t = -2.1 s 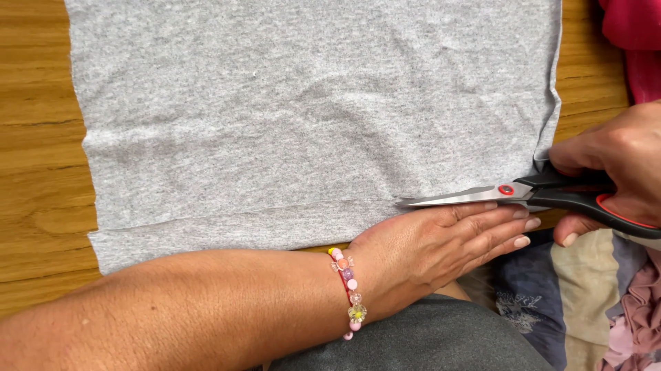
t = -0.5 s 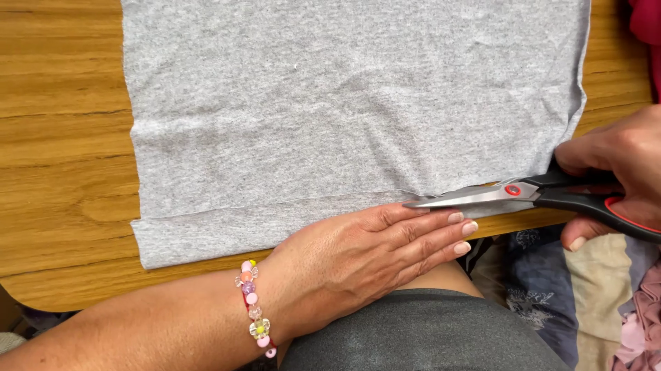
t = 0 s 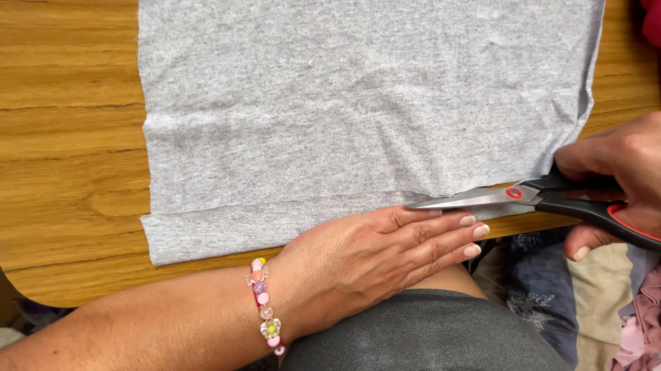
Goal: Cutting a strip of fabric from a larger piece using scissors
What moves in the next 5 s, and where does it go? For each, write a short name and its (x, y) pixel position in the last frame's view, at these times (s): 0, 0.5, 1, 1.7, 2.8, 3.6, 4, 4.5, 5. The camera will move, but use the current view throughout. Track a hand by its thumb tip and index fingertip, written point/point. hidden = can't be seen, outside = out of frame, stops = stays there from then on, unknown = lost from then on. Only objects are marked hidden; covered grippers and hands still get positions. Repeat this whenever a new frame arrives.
black and red scissors: (539, 194) (537, 193) (531, 194) (524, 194) (512, 194) (505, 191) (503, 190) (494, 186) (488, 187)
right hand: (563, 258)/(598, 195) (560, 252)/(597, 197) (553, 250)/(589, 199) (544, 253)/(585, 198) (533, 262)/(573, 194) (525, 262)/(567, 193) (525, 258)/(567, 192) (515, 253)/(566, 189) (509, 250)/(559, 188)

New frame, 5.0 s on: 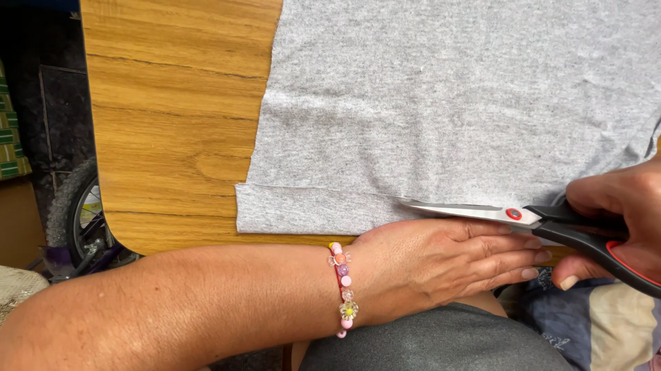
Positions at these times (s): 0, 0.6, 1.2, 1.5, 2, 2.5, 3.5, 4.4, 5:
black and red scissors: (537, 217) (526, 214) (516, 214) (510, 212) (502, 209) (506, 209) (507, 212) (491, 214) (483, 212)
left hand: (470, 281)/(538, 276) (469, 278)/(540, 272) (475, 275)/(545, 268) (479, 268)/(550, 261) (487, 265)/(552, 252) (454, 314)/(510, 307) (341, 276)/(400, 258) stops
right hand: (550, 283)/(614, 230) (536, 287)/(599, 232) (527, 287)/(590, 229) (521, 285)/(580, 230) (513, 285)/(572, 224) (518, 284)/(568, 228) (517, 281)/(575, 231) (501, 296)/(560, 232) (493, 296)/(555, 229)

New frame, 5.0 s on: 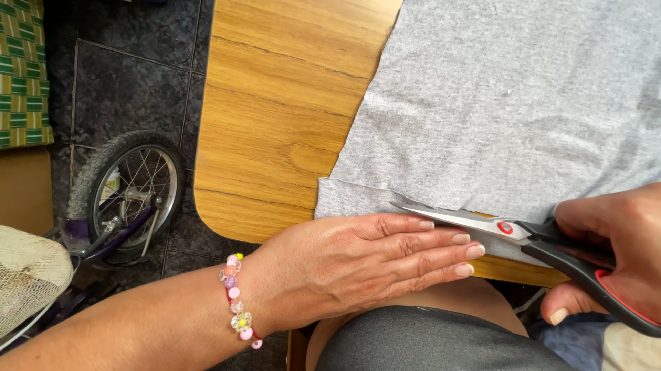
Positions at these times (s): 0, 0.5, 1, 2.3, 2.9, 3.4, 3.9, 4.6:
black and red scissors: (528, 234) (523, 229) (516, 227) (499, 221) (490, 219) (485, 217) (477, 212) (465, 211)
right hand: (533, 317)/(603, 258) (528, 305)/(595, 259) (521, 299)/(586, 254) (508, 298)/(571, 249) (498, 295)/(569, 245) (496, 287)/(565, 241) (485, 289)/(559, 238) (473, 289)/(545, 239)

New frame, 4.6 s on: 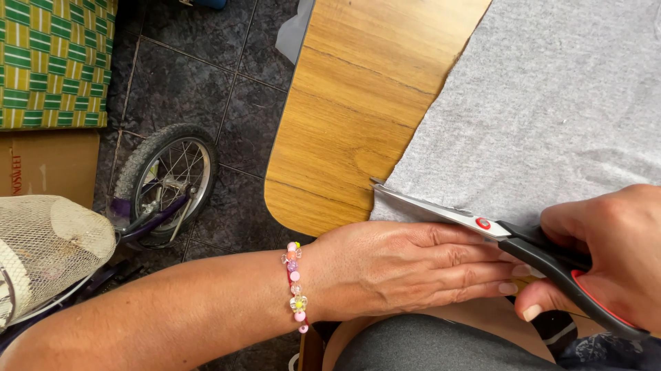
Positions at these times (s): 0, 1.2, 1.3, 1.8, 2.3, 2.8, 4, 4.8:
black and red scissors: (506, 232) (489, 222) (484, 220) (477, 218) (512, 211) outside outside outside
large gray fabric piece: (556, 105) (556, 105) (556, 105) (556, 105) (556, 105) (556, 105) outside outside
left hand: (444, 291)/(506, 284) (449, 287)/(513, 279) (449, 285)/(515, 279) (454, 286)/(519, 274) (452, 282)/(515, 282) (467, 262)/(628, 126) (496, 166)/(569, 21) (623, 105)/outside
right hand: (508, 311)/(589, 269) (494, 307)/(568, 258) (491, 310)/(565, 256) (485, 307)/(555, 254) (521, 293)/(577, 263) outside outside outside

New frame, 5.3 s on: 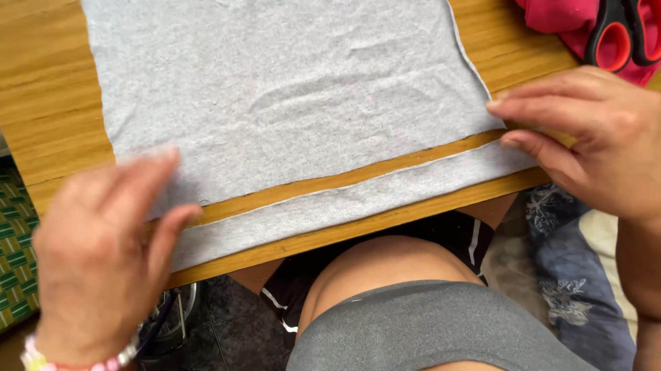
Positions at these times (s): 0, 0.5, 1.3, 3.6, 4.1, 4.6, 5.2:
gray fabric strip: (351, 203) (344, 202) (323, 189) (331, 147) (332, 148) (341, 139) (322, 137)
left hand: (203, 211)/(175, 162) (175, 244)/(164, 244) (48, 229)/(60, 219) (126, 228)/(127, 229) (117, 235)/(132, 231) (221, 258)/(192, 179) (361, 262)/(412, 130)
right hand: (497, 136)/(489, 103) (508, 149)/(510, 139) (575, 93)/(589, 70) unknown

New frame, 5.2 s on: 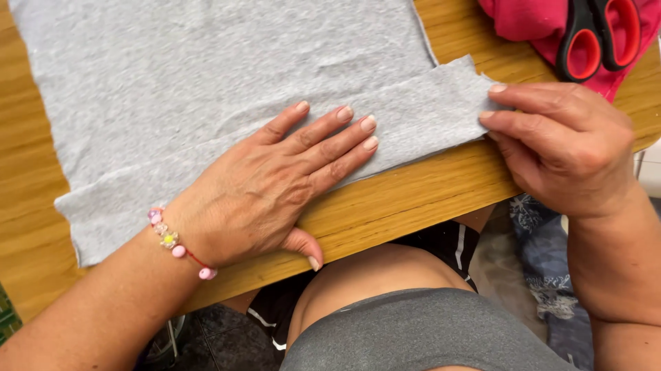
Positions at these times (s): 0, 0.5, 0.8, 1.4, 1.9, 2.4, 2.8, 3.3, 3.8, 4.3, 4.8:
black and red scissors: (594, 26) (594, 26) (594, 26) (594, 26) (594, 26) (594, 26) (594, 26) (594, 26) outside outside (613, 65)
gray fabric strip: (284, 155) (272, 159) (273, 155) (263, 159) (269, 159) (270, 159) (271, 158) (272, 149) stops
left hand: (327, 284)/(370, 146) (336, 283)/(384, 138) (373, 270)/(431, 130) (370, 269)/(431, 127) (372, 272)/(432, 134) (371, 274)/(432, 140) (368, 272)/(431, 141) (414, 246)/(470, 105) (419, 226)/(468, 93) (409, 244)/(469, 113) (404, 279)/(463, 141)
right hand: (491, 120)/(487, 117) (499, 131)/(481, 127) (487, 128)/(494, 101) (478, 83)/(487, 74) (491, 71)/(491, 54) (482, 80)/(481, 45) (479, 93)/(479, 37) (566, 42)/outside (570, 54)/(590, 26) (653, 48)/outside outside/(652, 91)

